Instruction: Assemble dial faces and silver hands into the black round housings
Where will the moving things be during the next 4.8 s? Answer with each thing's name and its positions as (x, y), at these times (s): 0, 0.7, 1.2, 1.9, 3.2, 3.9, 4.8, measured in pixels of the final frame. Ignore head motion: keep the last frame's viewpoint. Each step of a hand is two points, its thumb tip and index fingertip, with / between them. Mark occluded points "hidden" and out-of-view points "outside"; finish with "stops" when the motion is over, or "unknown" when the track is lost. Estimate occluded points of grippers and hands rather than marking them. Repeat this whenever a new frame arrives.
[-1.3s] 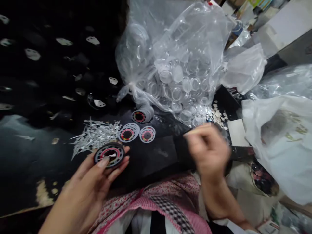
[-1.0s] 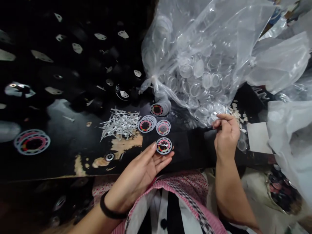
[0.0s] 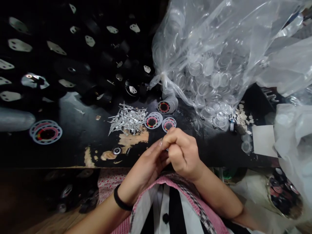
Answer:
black round housing with dial: (167, 140) (168, 135) (161, 138) (154, 136) (158, 134) hidden hidden
thin metal rod tool: hidden (220, 134) (226, 137) stops
left hand: (168, 143)/(171, 140) (162, 133)/(166, 129) (159, 136)/(160, 132) (155, 134)/(155, 131) (164, 135)/(164, 121) (57, 189)/(51, 170) (88, 82)/(62, 55)
right hand: (173, 147)/(168, 158) (225, 137)/(221, 132) (165, 138)/(164, 141) (159, 136)/(157, 137) (162, 110)/(163, 126) (129, 133)/(136, 145) (150, 137)/(153, 147)

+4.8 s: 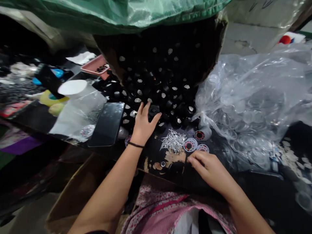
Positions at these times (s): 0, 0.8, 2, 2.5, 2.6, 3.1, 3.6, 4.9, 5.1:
black round housing: hidden hidden (165, 145) (177, 158) (176, 158) (173, 154) (187, 152) (167, 147) (163, 147)
red and grey dial face: hidden hidden hidden (191, 144) (191, 144) (192, 145) (191, 152) (167, 147) (164, 147)
left hand: (159, 117)/(151, 104) (168, 116)/(167, 111) (170, 145)/(171, 137) (174, 155)/(179, 148) (172, 153)/(175, 146) (168, 147)/(177, 146) (185, 150)/(187, 145) (168, 146)/(169, 143) (165, 147)/(166, 143)
right hand: (191, 157)/(193, 166) (201, 155)/(201, 163) (190, 156)/(187, 144) (185, 166)/(183, 158) (185, 161)/(184, 152) (195, 143)/(192, 141) (194, 148)/(193, 148) (184, 146)/(184, 146) (186, 147)/(186, 148)

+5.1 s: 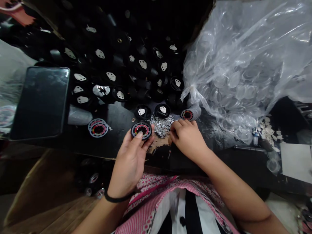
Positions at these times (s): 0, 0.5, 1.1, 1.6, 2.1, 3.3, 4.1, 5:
black round housing: (141, 131) (154, 134) (171, 135) (171, 140) (165, 138) (194, 150) (187, 142) (187, 140)
red and grey dial face: (141, 131) (154, 134) (172, 135) (174, 142) (168, 139) (195, 150) (190, 142) (191, 141)
silver gauge needle: hidden (166, 135) (172, 138) (172, 145) (166, 139) (194, 150) (187, 142) (188, 141)
thin metal rod tool: (250, 148) (250, 148) (250, 148) (250, 148) hidden (208, 158) (251, 147) (252, 148)
left hand: (145, 131)/(146, 126) (155, 134)/(157, 129) (173, 137)/(171, 129) (173, 144)/(172, 136) (168, 139)/(167, 135) (193, 147)/(192, 147) (184, 138)/(186, 137) (185, 140)/(181, 133)
right hand: (171, 130)/(172, 131) (165, 137)/(168, 135) (176, 138)/(177, 142) (178, 145)/(182, 153) (240, 145)/(236, 150) (198, 157)/(200, 166) (267, 147)/(263, 142) (206, 132)/(201, 133)

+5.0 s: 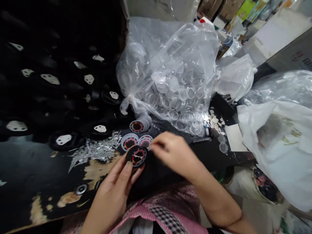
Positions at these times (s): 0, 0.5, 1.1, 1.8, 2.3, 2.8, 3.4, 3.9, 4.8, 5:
black round housing: (136, 156) (135, 156) (131, 157) (90, 212) hidden hidden hidden hidden hidden hidden
black round housing: (65, 141) (65, 141) (65, 141) (65, 141) (65, 141) (33, 151) (118, 169) (125, 158) (132, 162) (132, 162)
red and grey dial face: (137, 157) (135, 156) (130, 158) (91, 216) hidden hidden hidden hidden hidden hidden
red and grey dial face: (146, 142) (146, 142) (146, 142) (146, 142) (146, 142) (146, 143) (145, 143) (127, 157) (133, 164) (133, 164)
clear plastic cover: hidden (168, 134) (130, 155) (91, 216) hidden hidden hidden hidden hidden hidden
clear plastic cover: hidden hidden hidden (153, 161) (168, 134) (173, 134) stops
left hand: (130, 158)/(129, 149) (129, 155)/(136, 151) (126, 154)/(133, 149) (89, 218)/(91, 197) (25, 185)/(17, 167) (56, 147)/(62, 137) (104, 162)/(119, 157) (114, 156)/(124, 149) (128, 166)/(131, 150) (126, 167)/(131, 152)
right hand: (154, 141)/(152, 142) (170, 129)/(166, 122) (133, 169)/(129, 158) (137, 166)/(142, 159) (158, 143)/(155, 132) (143, 148)/(143, 138) (149, 139)/(148, 138) (134, 150)/(132, 152) (132, 157)/(141, 158) (131, 158)/(141, 158)

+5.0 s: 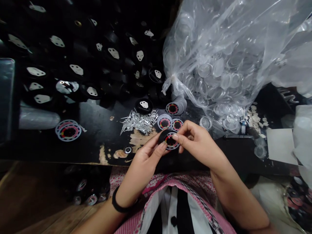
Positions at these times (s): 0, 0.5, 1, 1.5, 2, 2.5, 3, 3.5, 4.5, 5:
black round housing: (169, 140) (162, 148) (127, 144) (133, 134) (155, 134) (158, 136) (157, 143) (167, 143) (176, 141) (178, 144)
red and grey dial face: (171, 141) (162, 151) (122, 146) (128, 134) (153, 135) (158, 139) (165, 141) (170, 143) (176, 139) (180, 144)
silver gauge needle: hidden hidden hidden (152, 134) (155, 138) (159, 141) (158, 150) (168, 143) (175, 144) (179, 144)
left hand: (166, 142)/(169, 130) (165, 150)/(165, 140) (126, 144)/(127, 140) (130, 133)/(135, 128) (155, 135)/(154, 128) (161, 141)/(158, 133) (158, 150)/(155, 138) (163, 138)/(166, 136) (176, 140)/(179, 140) (173, 142)/(177, 140)
right hand: (171, 136)/(178, 138) (168, 145)/(169, 142) (145, 130)/(149, 130) (150, 136)/(155, 136) (159, 138)/(160, 143) (164, 140)/(166, 146) (163, 149)/(167, 158) (261, 131)/(254, 127) (175, 155)/(181, 164) (250, 134)/(247, 134)

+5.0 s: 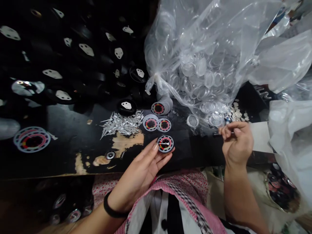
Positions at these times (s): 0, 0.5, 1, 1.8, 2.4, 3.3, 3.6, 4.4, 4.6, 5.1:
black round housing: (165, 144) (163, 144) (160, 142) (157, 141) (156, 140) (151, 141) (155, 146) (150, 155) (128, 152) (111, 172)
red and grey dial face: (165, 144) (164, 144) (160, 142) (157, 141) (156, 140) (151, 142) (156, 149) (133, 152) (127, 153) hidden
silver gauge needle: (165, 144) (164, 145) (161, 143) (156, 140) (156, 140) hidden hidden hidden hidden hidden
thin metal rod tool: (218, 134) (225, 133) stops
clear plastic cover: (193, 121) (193, 121) (193, 121) (191, 120) (194, 118) (151, 140) (156, 149) (133, 153) (126, 153) (111, 175)
left hand: (159, 142)/(163, 139) (158, 145)/(160, 134) (155, 143)/(157, 137) (148, 138)/(157, 135) (147, 138)/(155, 134) (147, 136)/(152, 131) (165, 149)/(161, 135) (160, 155)/(156, 142) (127, 150)/(134, 145) (99, 171)/(108, 164)
right hand: (232, 129)/(229, 129) (176, 148)/(171, 147) (162, 141)/(162, 145) (195, 121)/(193, 115) (198, 118)/(194, 112) (162, 138)/(151, 129) (159, 127)/(160, 140) (148, 136)/(158, 147) (134, 156)/(141, 148) (119, 180)/(130, 168)

